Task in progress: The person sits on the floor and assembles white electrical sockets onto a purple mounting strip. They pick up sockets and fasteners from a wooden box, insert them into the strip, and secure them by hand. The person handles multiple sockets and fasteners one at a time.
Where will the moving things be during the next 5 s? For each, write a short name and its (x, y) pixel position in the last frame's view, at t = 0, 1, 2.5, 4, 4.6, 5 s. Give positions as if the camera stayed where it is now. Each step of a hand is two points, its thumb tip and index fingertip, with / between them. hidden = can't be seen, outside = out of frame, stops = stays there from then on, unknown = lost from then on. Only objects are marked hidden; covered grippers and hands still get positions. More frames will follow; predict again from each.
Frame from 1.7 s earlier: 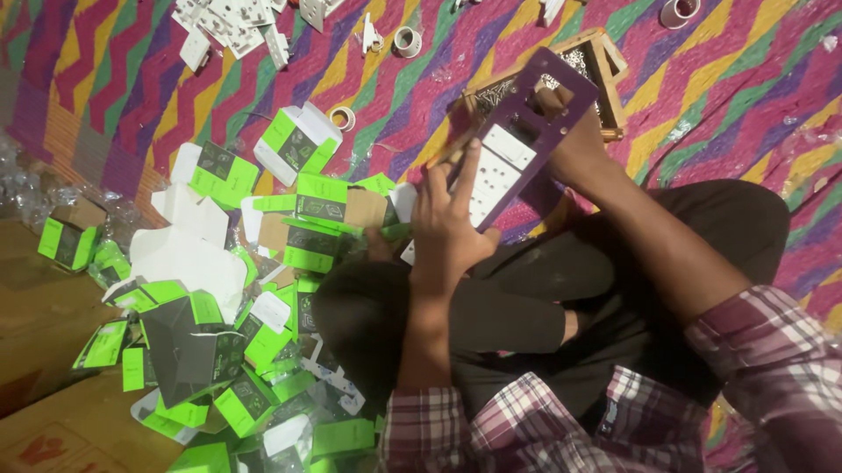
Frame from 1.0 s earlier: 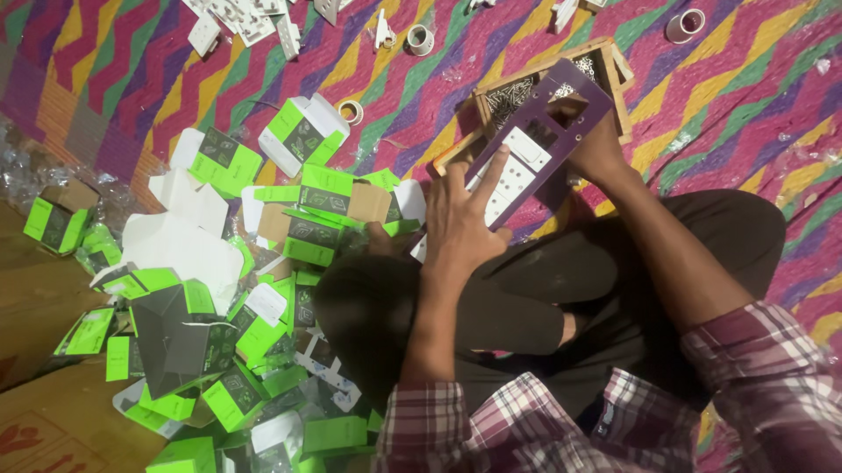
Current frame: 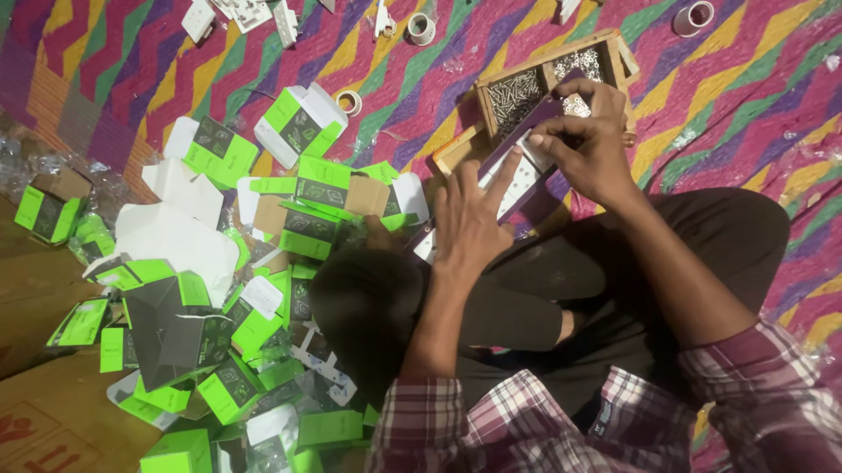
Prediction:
purple mounting strip with white sockets: (508, 173) (506, 172) (514, 167) (470, 174) (513, 183) (514, 184)
left hand: (501, 225)/(515, 149) (502, 217)/(515, 149) (504, 200)/(524, 144) (466, 215)/(490, 169) (493, 217)/(532, 180) (492, 217)/(529, 183)
right hand: (534, 141)/(535, 132) (534, 148)/(536, 136) (542, 144)/(551, 135) (582, 106)/(588, 94) (533, 166)/(538, 155) (536, 162)/(536, 157)

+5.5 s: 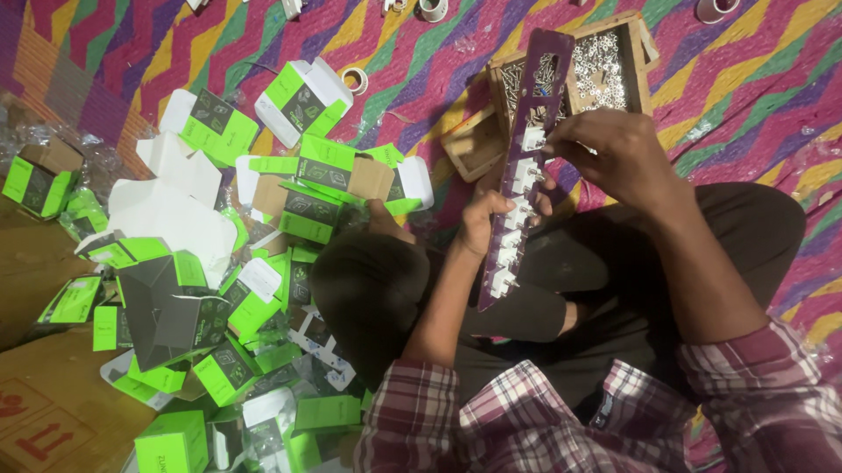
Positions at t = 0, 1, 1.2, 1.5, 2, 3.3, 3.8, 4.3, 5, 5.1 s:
purple mounting strip with white sockets: (525, 168) (505, 161) (504, 162) (504, 165) (503, 169) (522, 168) (504, 164) (515, 168) stops
left hand: (505, 203)/(537, 162) (468, 189)/(529, 152) (467, 193)/(526, 142) (466, 192)/(526, 145) (470, 197)/(535, 159) (508, 203)/(524, 132) (486, 195)/(506, 136) (483, 185)/(539, 164) (475, 191)/(530, 170) (477, 189)/(533, 168)
right hand: (549, 149)/(553, 140) (590, 145)/(542, 127) (616, 133)/(556, 137) (592, 153)/(546, 138) (581, 139)/(551, 153) (545, 135)/(550, 142) (549, 151)/(551, 145) (540, 129)/(523, 137) (545, 136)/(528, 146) (544, 136)/(529, 145)

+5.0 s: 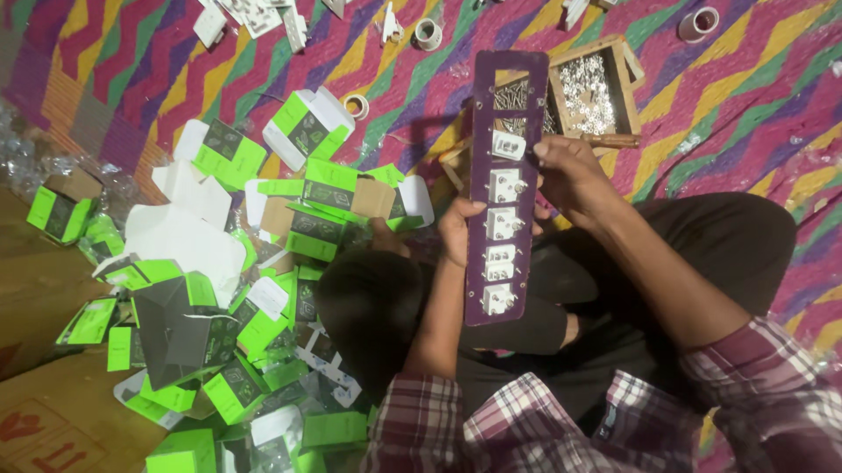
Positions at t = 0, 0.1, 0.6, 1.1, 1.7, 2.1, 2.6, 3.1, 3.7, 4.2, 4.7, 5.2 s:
purple mounting strip with white sockets: (505, 185) (506, 186) (507, 186) (513, 194) (504, 199) (482, 186) (480, 178) (494, 183) (502, 188) (506, 187) stops
left hand: (472, 205)/(525, 182) (474, 202)/(528, 181) (477, 203)/(530, 181) (473, 213)/(501, 190) (467, 206)/(544, 184) (453, 194)/(471, 170) (476, 198)/(476, 166) (464, 204)/(520, 166) (467, 209)/(530, 171) (471, 209)/(537, 175) (475, 208)/(537, 174) (478, 208)/(533, 174)
right hand: (537, 149)/(522, 160) (536, 150)/(523, 158) (530, 151)/(518, 156) (529, 175)/(528, 172) (529, 156)/(517, 163) (574, 152)/(565, 156) (542, 125)/(543, 110) (533, 132)/(532, 131) (539, 142)/(552, 140) (535, 145)/(530, 140) (526, 153)/(524, 154) (533, 145)/(526, 154)

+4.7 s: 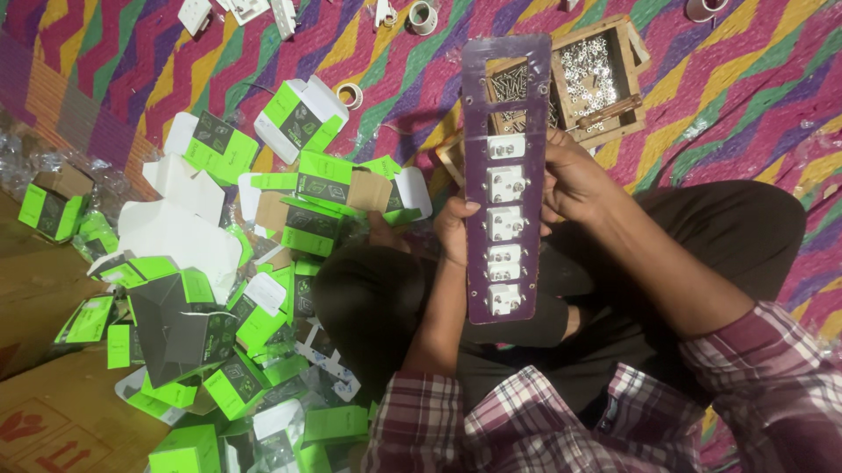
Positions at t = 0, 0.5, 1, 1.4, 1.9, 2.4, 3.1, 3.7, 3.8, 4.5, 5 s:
purple mounting strip with white sockets: (505, 180) (504, 175) (483, 171) (485, 171) (479, 169) (485, 169) (495, 169) (501, 170) (504, 169) (505, 170) (495, 168)
left hand: (470, 203)/(534, 166) (473, 203)/(530, 166) (467, 204)/(506, 154) (474, 201)/(491, 145) (475, 187)/(497, 164) (481, 190)/(487, 150) (481, 189)/(511, 152) (486, 190)/(519, 156) (485, 190)/(521, 159) (489, 188)/(524, 163) (475, 184)/(513, 159)
right hand: (523, 144)/(520, 145) (529, 136)/(522, 145) (580, 91)/(567, 81) (548, 112)/(536, 100) (556, 97)/(557, 97) (589, 78)/(591, 77) (589, 87)/(595, 83) (526, 128)/(528, 134) (523, 130)/(525, 137) (524, 123)/(525, 134) (519, 132)/(519, 127)

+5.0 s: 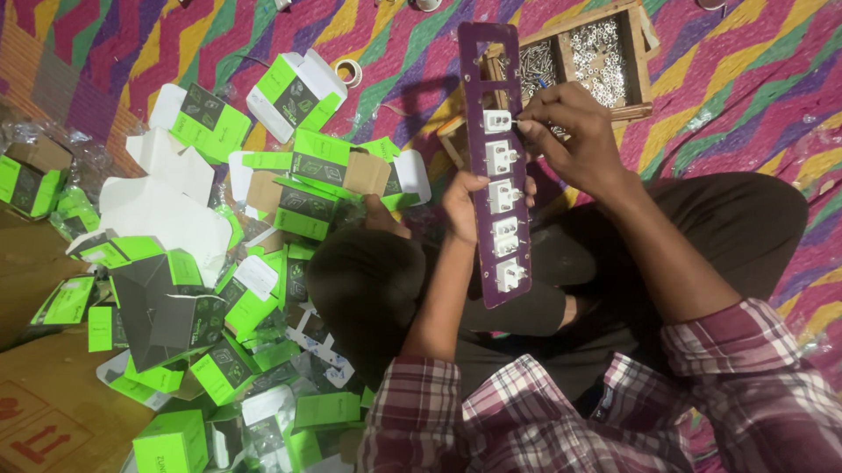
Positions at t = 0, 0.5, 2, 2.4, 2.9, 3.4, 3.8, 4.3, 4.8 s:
left hand: (476, 177)/(516, 152) (457, 175)/(514, 137) (480, 174)/(518, 143) (484, 172)/(519, 149) (486, 172)/(519, 152) (489, 172)/(527, 156) (463, 171)/(516, 134) (472, 171)/(525, 131) (494, 168)/(520, 141)
right hand: (524, 124)/(524, 119) (529, 118)/(520, 127) (525, 115)/(535, 110) (526, 116)/(535, 111) (520, 116)/(530, 107) (521, 121)/(536, 119) (574, 110)/(553, 145) (593, 82)/(550, 112) (595, 77)/(588, 74)

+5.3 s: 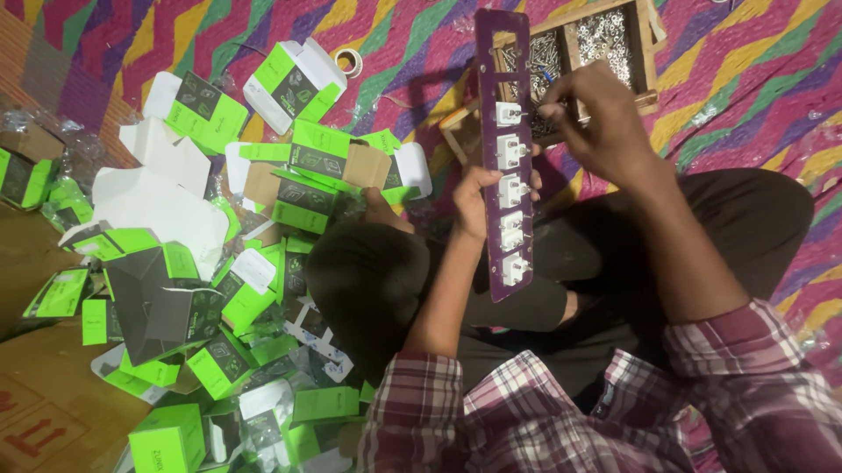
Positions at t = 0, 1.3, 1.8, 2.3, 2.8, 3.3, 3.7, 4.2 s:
purple mounting strip with white sockets: (508, 154) (495, 150) (467, 147) (494, 126) (493, 128) (485, 124) (476, 114) (467, 116)
left hand: (489, 173)/(523, 143) (464, 172)/(524, 137) (444, 169)/(484, 115) (514, 157)/(500, 98) (511, 153)/(503, 96) (507, 158)/(509, 98) (508, 142)/(505, 100) (501, 145)/(473, 96)
right hand: (544, 109)/(555, 107) (603, 96)/(542, 106) (541, 112)/(512, 127) (534, 119)/(531, 93) (553, 102)/(552, 89) (520, 125)/(515, 104) (605, 60)/(608, 49) (594, 61)/(598, 60)

